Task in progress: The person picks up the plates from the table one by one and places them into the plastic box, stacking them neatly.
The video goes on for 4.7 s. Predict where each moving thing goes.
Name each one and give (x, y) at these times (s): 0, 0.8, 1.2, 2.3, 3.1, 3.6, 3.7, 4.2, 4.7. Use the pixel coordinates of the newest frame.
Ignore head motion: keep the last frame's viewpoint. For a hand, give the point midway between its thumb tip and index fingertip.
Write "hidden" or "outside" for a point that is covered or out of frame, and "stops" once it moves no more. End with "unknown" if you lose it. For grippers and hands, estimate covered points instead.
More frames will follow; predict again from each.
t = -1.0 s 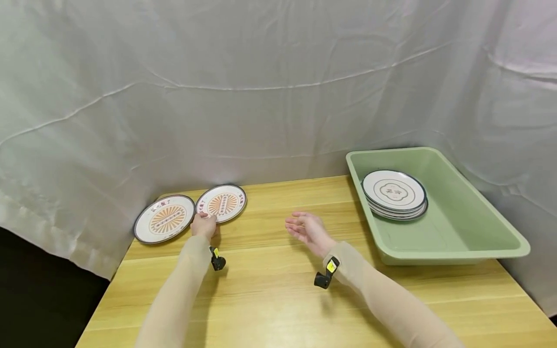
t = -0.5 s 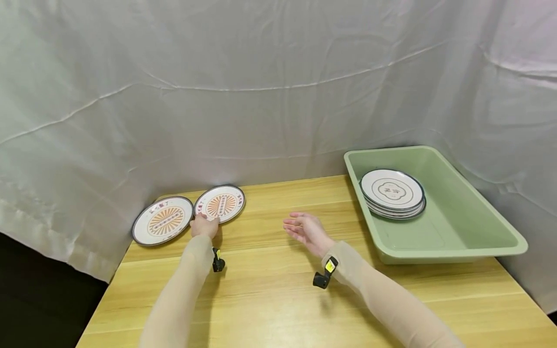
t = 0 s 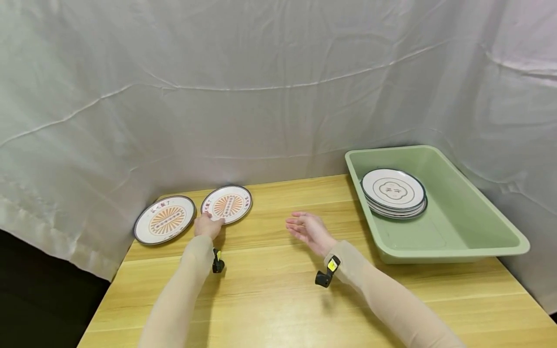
white plate with orange sunburst: (227, 205) (249, 218) (254, 223) (253, 221) (247, 220) (246, 222) (247, 223) (255, 221) (270, 216)
left hand: (219, 218) (235, 224) (236, 222) (238, 225) (230, 220) (227, 218) (228, 218) (236, 215) (251, 207)
right hand: (296, 218) (303, 218) (302, 218) (299, 219) (300, 219) (302, 219) (302, 219) (309, 218) (315, 216)

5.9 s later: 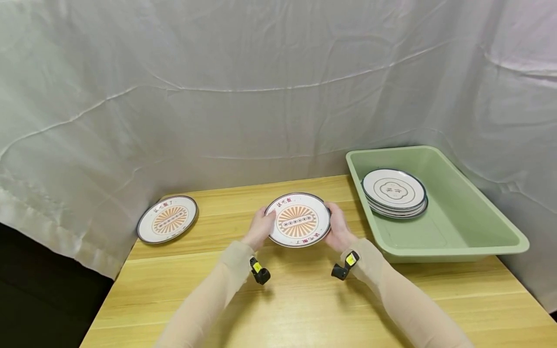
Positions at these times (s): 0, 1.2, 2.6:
white plate with orange sunburst: (298, 219) (300, 223) (340, 187)
left hand: (276, 209) (278, 210) (294, 190)
right hand: (321, 203) (319, 217) (361, 186)

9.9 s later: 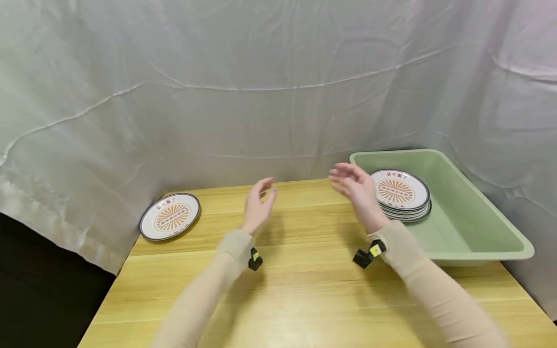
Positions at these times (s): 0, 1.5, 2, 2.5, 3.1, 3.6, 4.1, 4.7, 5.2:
white plate with orange sunburst: (170, 217) (170, 217) (170, 217) (170, 217) (170, 217) (185, 217) (213, 223) (252, 235) (261, 238)

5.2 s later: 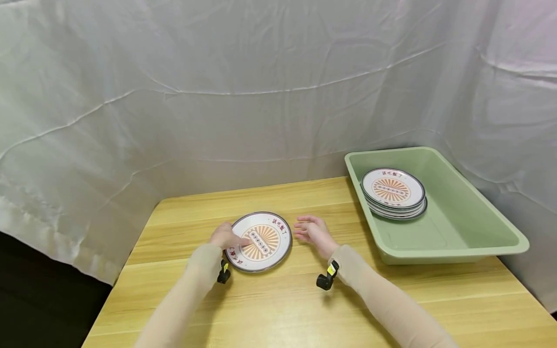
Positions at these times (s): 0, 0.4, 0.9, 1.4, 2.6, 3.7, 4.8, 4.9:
white plate with orange sunburst: (259, 242) (260, 242) (261, 241) (265, 241) (279, 219) (293, 217) (297, 216) (298, 214)
left hand: (244, 237) (243, 238) (244, 236) (246, 229) (256, 210) (266, 208) (267, 204) (268, 203)
right hand: (299, 223) (299, 224) (304, 222) (310, 220) (320, 208) (316, 213) (320, 213) (322, 212)

